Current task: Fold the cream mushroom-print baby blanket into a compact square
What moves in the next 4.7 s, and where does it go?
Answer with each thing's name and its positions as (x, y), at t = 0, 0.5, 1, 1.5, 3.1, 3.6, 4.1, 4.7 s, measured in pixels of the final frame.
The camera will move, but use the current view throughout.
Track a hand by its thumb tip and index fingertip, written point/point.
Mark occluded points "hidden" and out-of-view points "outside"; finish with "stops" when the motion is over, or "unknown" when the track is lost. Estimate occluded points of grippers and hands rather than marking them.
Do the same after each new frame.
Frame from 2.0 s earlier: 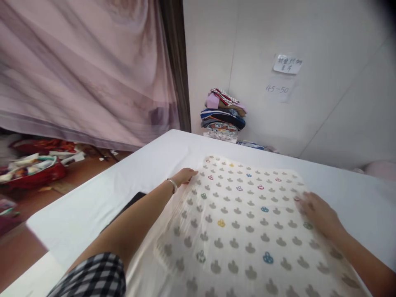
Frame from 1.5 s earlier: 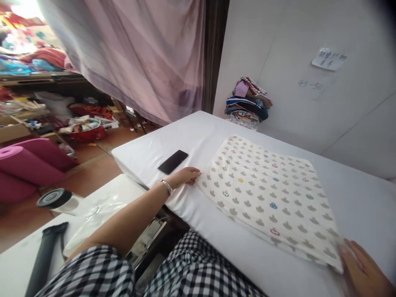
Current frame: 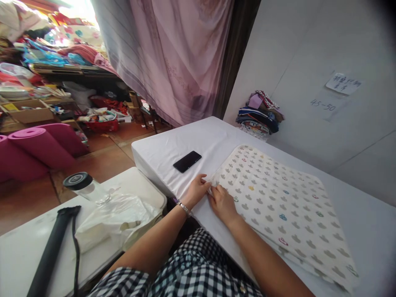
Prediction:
cream mushroom-print baby blanket: (280, 202) (271, 192) (267, 189) (267, 189) (272, 199) (273, 200) (267, 203) (265, 201)
left hand: (210, 184)/(208, 176) (210, 182)/(207, 175) (210, 179)/(207, 173) (211, 180)/(208, 174) (205, 184)/(205, 178) (223, 185)/(225, 176) (228, 188)/(227, 178) (259, 159)/(254, 152)
right hand: (211, 195)/(210, 191) (306, 267)/(302, 256) (343, 287)/(351, 275) (350, 280)/(352, 266) unknown

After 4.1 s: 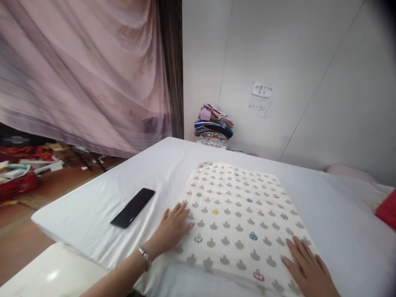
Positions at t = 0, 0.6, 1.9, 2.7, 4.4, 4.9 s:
left hand: (192, 222)/(191, 207) (220, 170)/(216, 164) (210, 166)/(206, 160) (204, 190)/(200, 178) (150, 255)/(165, 240) (157, 239)/(176, 232)
right hand: (288, 260)/(285, 242) (232, 180)/(236, 173) (269, 180)/(270, 176) (280, 219)/(281, 206) unknown

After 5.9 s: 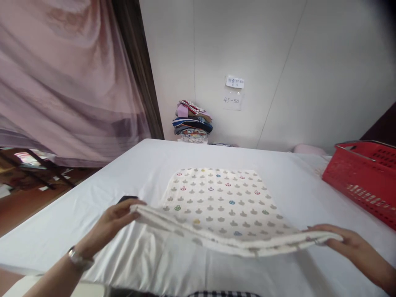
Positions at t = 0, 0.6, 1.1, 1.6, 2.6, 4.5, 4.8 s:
cream mushroom-print baby blanket: (222, 210) (222, 188) (219, 187) (217, 186) (224, 188) (226, 215) (227, 216)
left hand: (142, 210)/(146, 203) (179, 164)/(180, 165) (181, 164)/(178, 164) (183, 167)/(176, 162) (201, 185)/(196, 176) (157, 221)/(157, 209) (178, 206)/(175, 193)
right hand: (319, 236)/(309, 230) (259, 169)/(259, 170) (257, 168)/(258, 172) (237, 170)/(237, 163) (221, 182)/(220, 174) unknown

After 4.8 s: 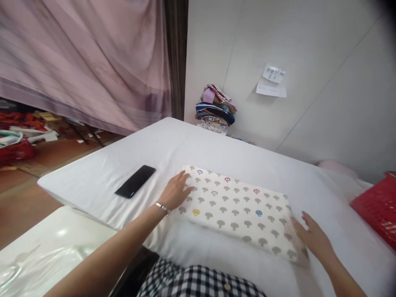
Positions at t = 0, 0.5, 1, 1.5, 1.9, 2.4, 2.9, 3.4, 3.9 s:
cream mushroom-print baby blanket: (235, 210) (234, 207) (231, 205) (227, 205) (224, 204) (230, 206) stops
left hand: (191, 187)/(190, 175) (206, 185)/(202, 172) (205, 184)/(201, 172) (204, 184)/(201, 171) (204, 183)/(201, 171) (205, 183)/(202, 171) (221, 186)/(221, 176) (227, 175)/(226, 175) (239, 189)/(238, 179)
right hand: (291, 216)/(296, 211) (223, 194)/(224, 180) (214, 188)/(217, 176) (228, 186)/(230, 175) (250, 190)/(252, 181) (291, 214)/(288, 215) (294, 216)/(280, 222) (291, 218)/(284, 222) (290, 217)/(281, 221)

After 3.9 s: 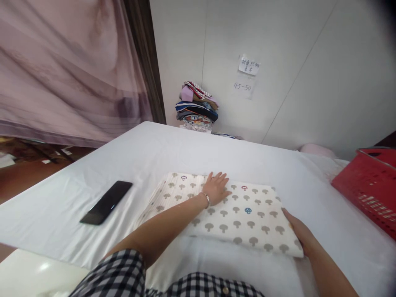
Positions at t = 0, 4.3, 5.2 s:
cream mushroom-print baby blanket: (222, 211) (222, 208) (229, 176)
left hand: (227, 190)/(226, 179) (177, 173)/(176, 178) (161, 142)/(169, 133)
right hand: (279, 210)/(271, 215) (264, 185)/(263, 185) unknown

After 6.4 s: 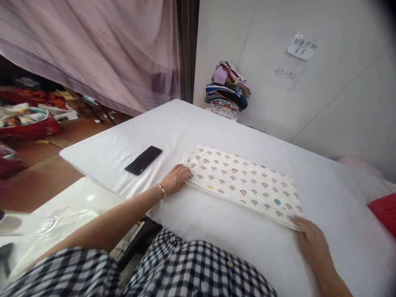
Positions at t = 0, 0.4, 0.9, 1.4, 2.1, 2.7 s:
left hand: (181, 178)/(190, 178) (209, 192)/(215, 185) (218, 185)/(220, 182) (215, 185)/(220, 185) (208, 188)/(216, 184) (198, 186)/(204, 175)
right hand: (302, 229)/(295, 221) (270, 220)/(265, 207) (265, 207)/(258, 198) (266, 209)/(257, 199) (265, 214)/(255, 203) (259, 212)/(254, 200)

